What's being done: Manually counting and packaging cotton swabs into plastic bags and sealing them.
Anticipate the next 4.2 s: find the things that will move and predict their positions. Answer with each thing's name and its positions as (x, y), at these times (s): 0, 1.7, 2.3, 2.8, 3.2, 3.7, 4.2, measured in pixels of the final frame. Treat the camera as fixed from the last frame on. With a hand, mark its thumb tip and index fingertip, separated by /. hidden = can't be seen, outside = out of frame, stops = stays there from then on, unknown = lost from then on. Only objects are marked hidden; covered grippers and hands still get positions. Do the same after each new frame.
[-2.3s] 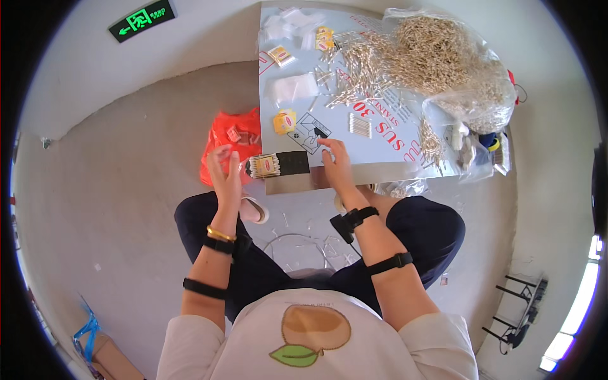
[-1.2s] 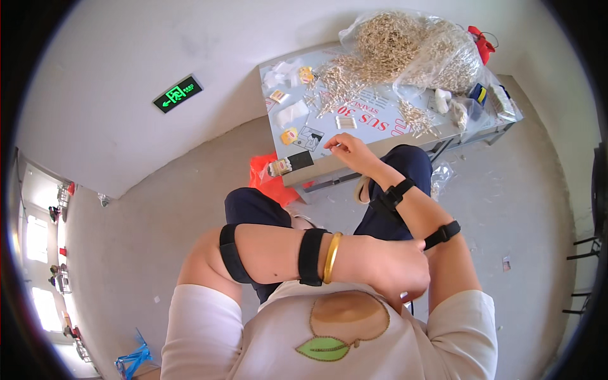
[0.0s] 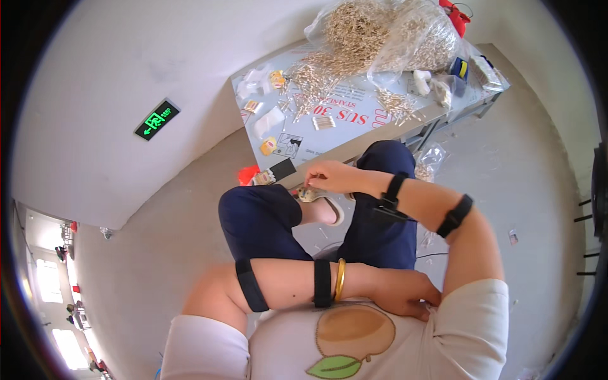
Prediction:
left hand: (419, 324)/(428, 316) (312, 142)/(314, 136) (314, 140)/(316, 131) stops
right hand: (309, 182)/(306, 184) (336, 143)/(326, 132) (336, 141)/(326, 132) (335, 139)/(327, 131) (333, 132)/(326, 126) (332, 132)/(327, 128) (332, 124)/(326, 121)

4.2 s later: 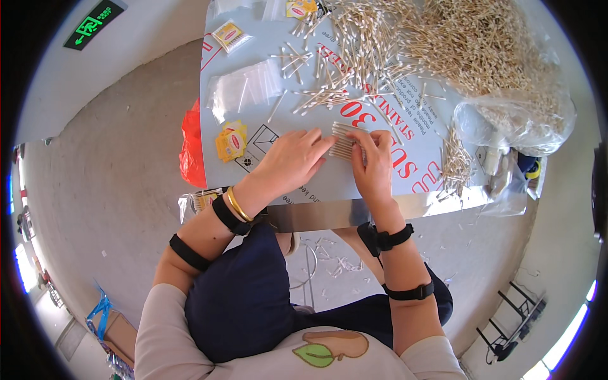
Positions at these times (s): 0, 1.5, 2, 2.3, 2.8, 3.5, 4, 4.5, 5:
row of cotton swabs: (346, 141) (331, 156) (335, 156) (332, 153) (331, 152) (333, 150) (262, 188) (242, 191) hidden
clear swab bag with yellow label: (200, 200) (200, 200) (200, 200) (200, 200) (200, 200) (213, 200) (223, 195) stops
left hand: (320, 160)/(332, 140) (316, 136)/(314, 133) (322, 147)/(328, 131) (321, 166)/(331, 136) (316, 160)/(324, 134) (193, 207)/(192, 198) (200, 190)/(195, 182) (206, 179)/(223, 187) (204, 179)/(219, 187)
right hand: (359, 145)/(353, 133) (319, 176)/(336, 137) (340, 164)/(349, 132) (339, 162)/(344, 130) (335, 162)/(342, 130) (332, 162)/(339, 131) (263, 195)/(261, 164) (242, 202)/(237, 172) (236, 203)/(228, 171)

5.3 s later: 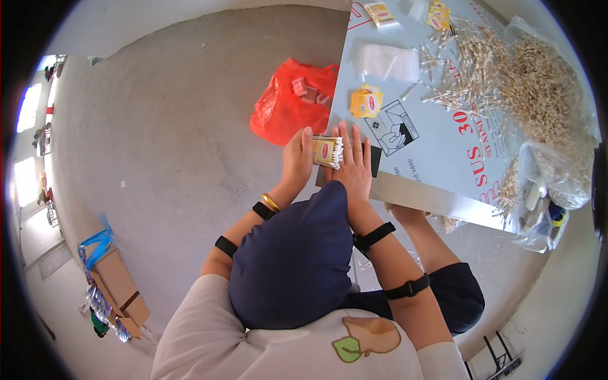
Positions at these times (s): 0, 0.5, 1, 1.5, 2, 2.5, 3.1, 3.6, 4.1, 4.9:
left hand: (307, 128)/(312, 144) (322, 135)/(311, 146) (314, 132)/(312, 146) (316, 133)/(310, 146) (315, 133)/(307, 147) (314, 132)/(307, 146) (315, 133)/(308, 145) (308, 163)/(319, 127) (314, 158)/(320, 132) (312, 164)/(325, 134)
right hand: (326, 158)/(335, 126) (325, 158)/(342, 125) (324, 161)/(347, 126) (342, 173)/(372, 136) (354, 182)/(363, 161) (354, 166)/(355, 154) (338, 154)/(342, 122) (327, 168)/(343, 130) (333, 158)/(335, 131) (348, 175)/(352, 145)

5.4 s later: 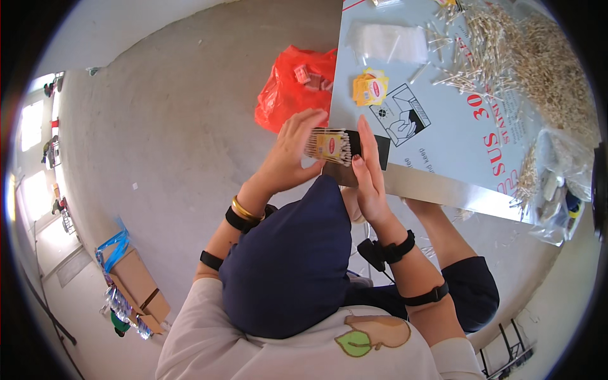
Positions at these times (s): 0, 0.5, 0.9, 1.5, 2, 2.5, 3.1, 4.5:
clear swab bag with yellow label: (329, 145) (322, 144) (320, 143) (318, 143) (321, 143) (327, 144) (335, 144) (369, 144)
left hand: (318, 156)/(324, 117) (296, 110)/(305, 134) (305, 110)/(311, 131) (306, 110)/(312, 132) (311, 129)/(308, 138) (324, 154)/(322, 122) (321, 164)/(326, 128) (418, 111)/(426, 87)
right hand: (355, 158)/(358, 123) (345, 144)/(348, 109) (340, 143)/(340, 109) (332, 148)/(327, 110) (334, 157)/(334, 127) (369, 151)/(372, 129) (383, 158)/(383, 145) (452, 154)/(471, 133)

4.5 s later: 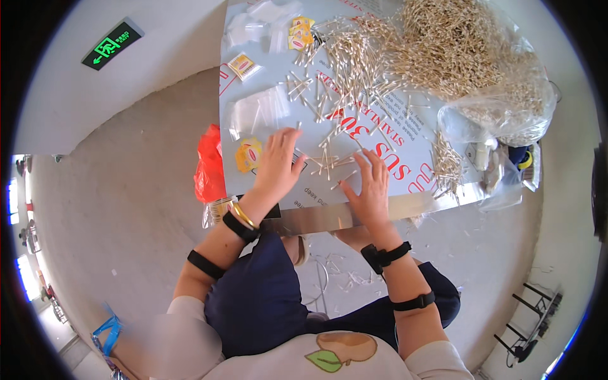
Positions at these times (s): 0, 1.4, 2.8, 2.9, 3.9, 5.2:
left hand: (302, 156)/(300, 133) (301, 150)/(299, 149) (321, 155)/(307, 127) (324, 157)/(311, 128) (314, 156)/(316, 138) (309, 157)/(309, 152)
right hand: (348, 180)/(357, 154) (360, 166)/(361, 162) (335, 151)/(347, 121) (334, 151)/(346, 122) (349, 171)/(341, 152) (340, 138)/(340, 137)

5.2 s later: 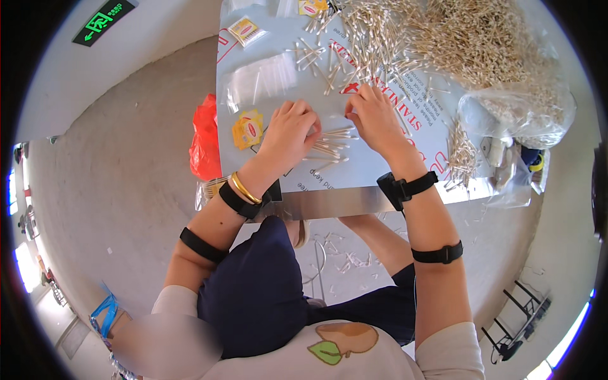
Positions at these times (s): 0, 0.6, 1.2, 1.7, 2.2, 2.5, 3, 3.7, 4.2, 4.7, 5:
left hand: (315, 133)/(316, 128) (316, 121)/(317, 111) (323, 138)/(313, 102) (322, 192)/(346, 137) (323, 153)/(332, 115) (312, 140)/(320, 117) (323, 168)/(327, 120) (321, 158)/(326, 121) (313, 141)/(318, 128) (313, 133)/(318, 113) (335, 139)/(330, 108)
right hand: (351, 114)/(352, 113) (376, 118)/(368, 112) (361, 129)/(359, 108) (368, 184)/(374, 177) (341, 166)/(345, 159) (341, 150)/(343, 145) (342, 150)/(343, 146) (351, 173)/(351, 169) (338, 151)/(339, 147) (345, 144)/(346, 136) (346, 135)/(350, 108)

